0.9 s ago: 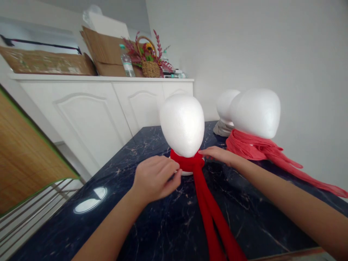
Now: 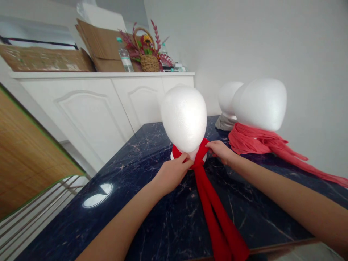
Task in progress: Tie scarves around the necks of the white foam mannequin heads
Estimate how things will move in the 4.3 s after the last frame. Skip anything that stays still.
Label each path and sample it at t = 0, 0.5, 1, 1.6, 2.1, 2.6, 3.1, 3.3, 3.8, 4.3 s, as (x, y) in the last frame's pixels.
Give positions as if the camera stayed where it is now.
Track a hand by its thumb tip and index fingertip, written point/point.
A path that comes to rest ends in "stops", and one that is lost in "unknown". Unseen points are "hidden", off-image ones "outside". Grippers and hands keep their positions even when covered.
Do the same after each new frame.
red scarf: (198, 165) (182, 170) (183, 171) (163, 162) (172, 157) (179, 148) (181, 149) (182, 149) (198, 161) (196, 164)
left hand: (188, 168)/(191, 167) (175, 167)/(179, 169) (178, 166)/(182, 169) (152, 161)/(155, 162) (143, 156)/(146, 156) (140, 148)/(143, 151) (130, 151)/(132, 158) (127, 148)/(130, 153) (162, 146)/(163, 142) (196, 146)/(174, 128)
right hand: (205, 146)/(206, 149) (207, 148)/(210, 150) (190, 167)/(185, 166) (217, 150)/(215, 152) (229, 141)/(224, 140) (232, 125)/(227, 121) (235, 128)/(229, 126) (235, 128)/(228, 128) (226, 129)/(228, 126) (205, 159)/(206, 154)

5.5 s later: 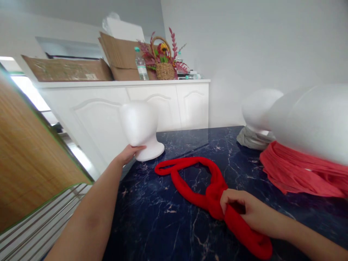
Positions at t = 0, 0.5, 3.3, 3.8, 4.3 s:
red scarf: (212, 194) (215, 196) hidden hidden (154, 210)
left hand: (147, 147)/(147, 142) (136, 161)/(137, 158) unknown

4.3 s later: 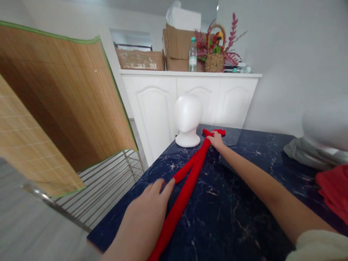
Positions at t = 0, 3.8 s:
white foam mannequin head: (332, 127) outside
red scarf: (188, 185) (223, 216)
coral pink scarf: (334, 190) (339, 205)
left hand: (160, 199)/(173, 182) outside
right hand: (206, 134)/(208, 131) outside

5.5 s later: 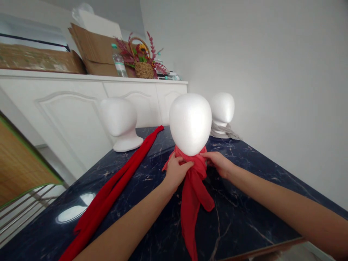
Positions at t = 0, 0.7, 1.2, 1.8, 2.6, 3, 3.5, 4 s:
white foam mannequin head: (190, 129) (190, 129) (190, 129) (190, 129) (167, 121) (47, 116) (77, 141) (79, 139)
coral pink scarf: (193, 173) (188, 164) (183, 169) (214, 155) (205, 154) (197, 153) (198, 153) (204, 155)
left hand: (192, 161)/(192, 165) (163, 161)/(163, 155) unknown
right hand: (199, 155)/(201, 158) (211, 149)/(209, 147) (206, 148)/(208, 149) (208, 150)/(210, 153) (207, 157)/(209, 159) (206, 160)/(207, 161) (204, 161)/(206, 163) (204, 155)/(203, 158)

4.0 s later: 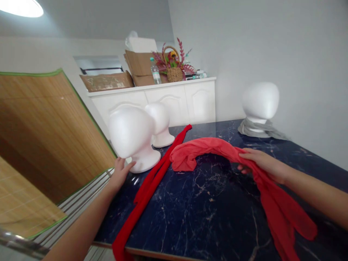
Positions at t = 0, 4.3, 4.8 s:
white foam mannequin head: (260, 106) (262, 98) (236, 120)
coral pink scarf: (237, 154) (161, 163) (161, 163)
gray scarf: (259, 130) (247, 129) (240, 175)
right hand: (238, 154)/(236, 157) (249, 116)/(253, 111) (230, 152)/(235, 133)

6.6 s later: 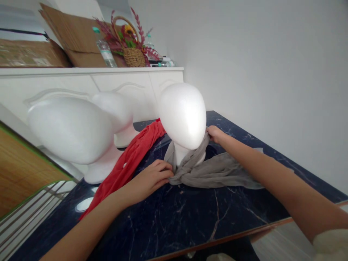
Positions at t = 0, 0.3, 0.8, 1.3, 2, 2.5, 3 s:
gray scarf: (198, 170) (197, 174) (198, 180) (201, 171) (187, 157) (185, 160) (182, 166)
left hand: (169, 178)/(173, 181) (156, 178)/(169, 171) (169, 176)/(178, 165) (166, 167)/(170, 168) (149, 160)/(153, 163) (152, 159)/(156, 163) (154, 162)/(159, 166)
right hand: (200, 127)/(201, 129) (202, 133)/(206, 136) (195, 169)/(190, 160) (213, 155)/(216, 156) (228, 144)/(233, 144) (225, 147)/(224, 141) (208, 162)/(206, 165)

